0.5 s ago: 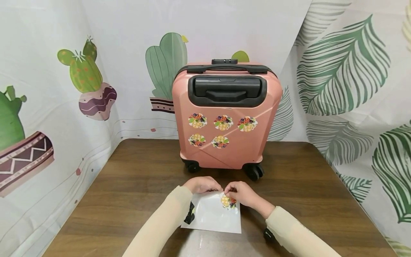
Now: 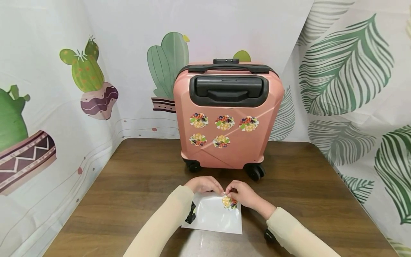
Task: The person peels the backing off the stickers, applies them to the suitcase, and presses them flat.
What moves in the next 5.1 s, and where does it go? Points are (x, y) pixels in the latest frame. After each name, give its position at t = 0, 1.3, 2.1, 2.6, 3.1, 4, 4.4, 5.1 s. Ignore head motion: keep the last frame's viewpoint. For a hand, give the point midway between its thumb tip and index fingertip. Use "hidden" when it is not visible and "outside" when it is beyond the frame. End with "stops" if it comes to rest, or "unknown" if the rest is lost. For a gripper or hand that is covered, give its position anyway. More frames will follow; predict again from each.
round fruit-pattern sticker: (230, 202) (230, 203) (230, 203) (231, 204) (232, 203) (235, 202) (236, 196) (240, 185)
right hand: (228, 195) (229, 197) (230, 197) (231, 199) (233, 199) (238, 197) (240, 191) (246, 179)

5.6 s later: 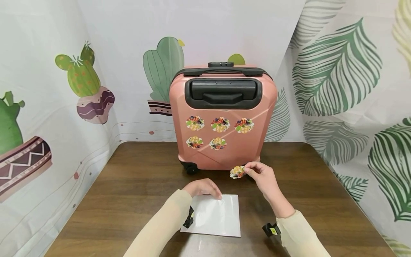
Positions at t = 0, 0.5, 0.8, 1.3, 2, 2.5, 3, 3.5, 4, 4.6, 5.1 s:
round fruit-pattern sticker: (238, 172) (241, 159) (242, 153) (242, 147) stops
right hand: (245, 168) (248, 157) (250, 152) (250, 147) (250, 143) (250, 142) (249, 142) (250, 142) (250, 142) (244, 149) (229, 196)

